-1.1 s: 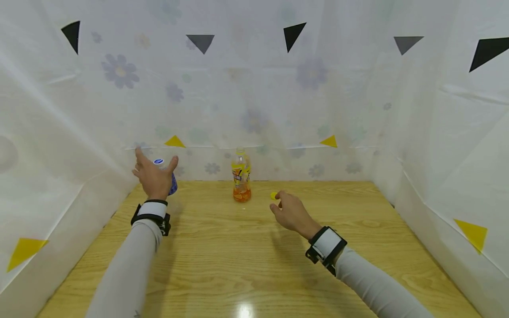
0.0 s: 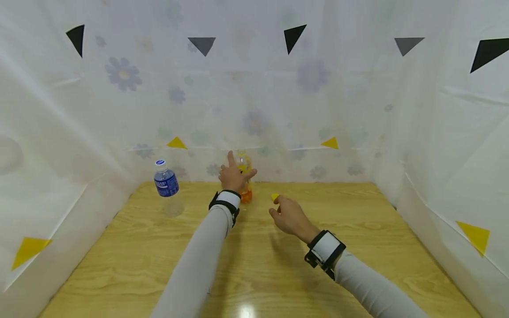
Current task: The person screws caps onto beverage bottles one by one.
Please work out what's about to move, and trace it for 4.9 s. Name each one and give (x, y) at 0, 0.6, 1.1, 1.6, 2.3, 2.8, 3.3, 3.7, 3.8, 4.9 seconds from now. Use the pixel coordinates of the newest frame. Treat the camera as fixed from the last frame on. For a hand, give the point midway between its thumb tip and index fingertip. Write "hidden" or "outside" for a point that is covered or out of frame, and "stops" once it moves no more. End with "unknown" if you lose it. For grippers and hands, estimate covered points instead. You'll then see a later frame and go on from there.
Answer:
orange drink bottle with yellow label: (245, 180) (244, 179) (245, 182) (251, 203) stops
yellow bottle cap: (275, 197) (275, 197) (275, 197) (275, 197) hidden hidden hidden hidden hidden (280, 181)
left hand: (245, 160) (247, 160) (255, 168) (264, 189) stops
right hand: (273, 207) (273, 207) (277, 208) (279, 209) (277, 192) (279, 184) (273, 193) (275, 196) (276, 197) (278, 180)

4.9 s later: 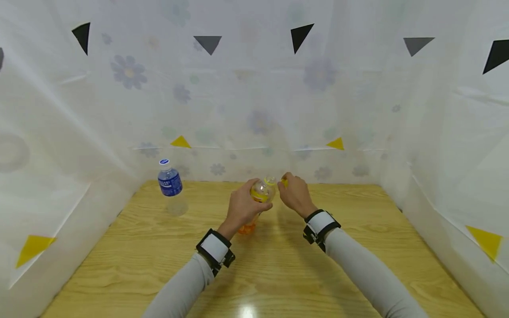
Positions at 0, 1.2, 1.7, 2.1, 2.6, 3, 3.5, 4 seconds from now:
yellow bottle cap: (285, 182) hidden (285, 202) (281, 173) (273, 178) stops
right hand: (282, 181) (284, 209) (286, 202) (281, 175) (273, 178) stops

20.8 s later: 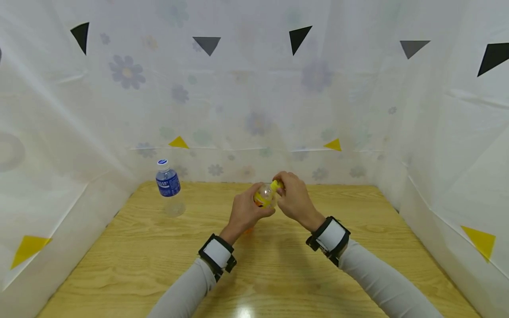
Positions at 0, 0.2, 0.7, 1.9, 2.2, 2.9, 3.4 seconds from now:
orange drink bottle with yellow label: (258, 207) (259, 206) (259, 207) (258, 206) (258, 206) (259, 207) (250, 195)
yellow bottle cap: (275, 185) (275, 185) (277, 184) (276, 186) (277, 186) (278, 186) (262, 173)
left hand: (273, 197) (273, 197) (274, 198) (274, 198) (274, 198) (275, 198) (260, 185)

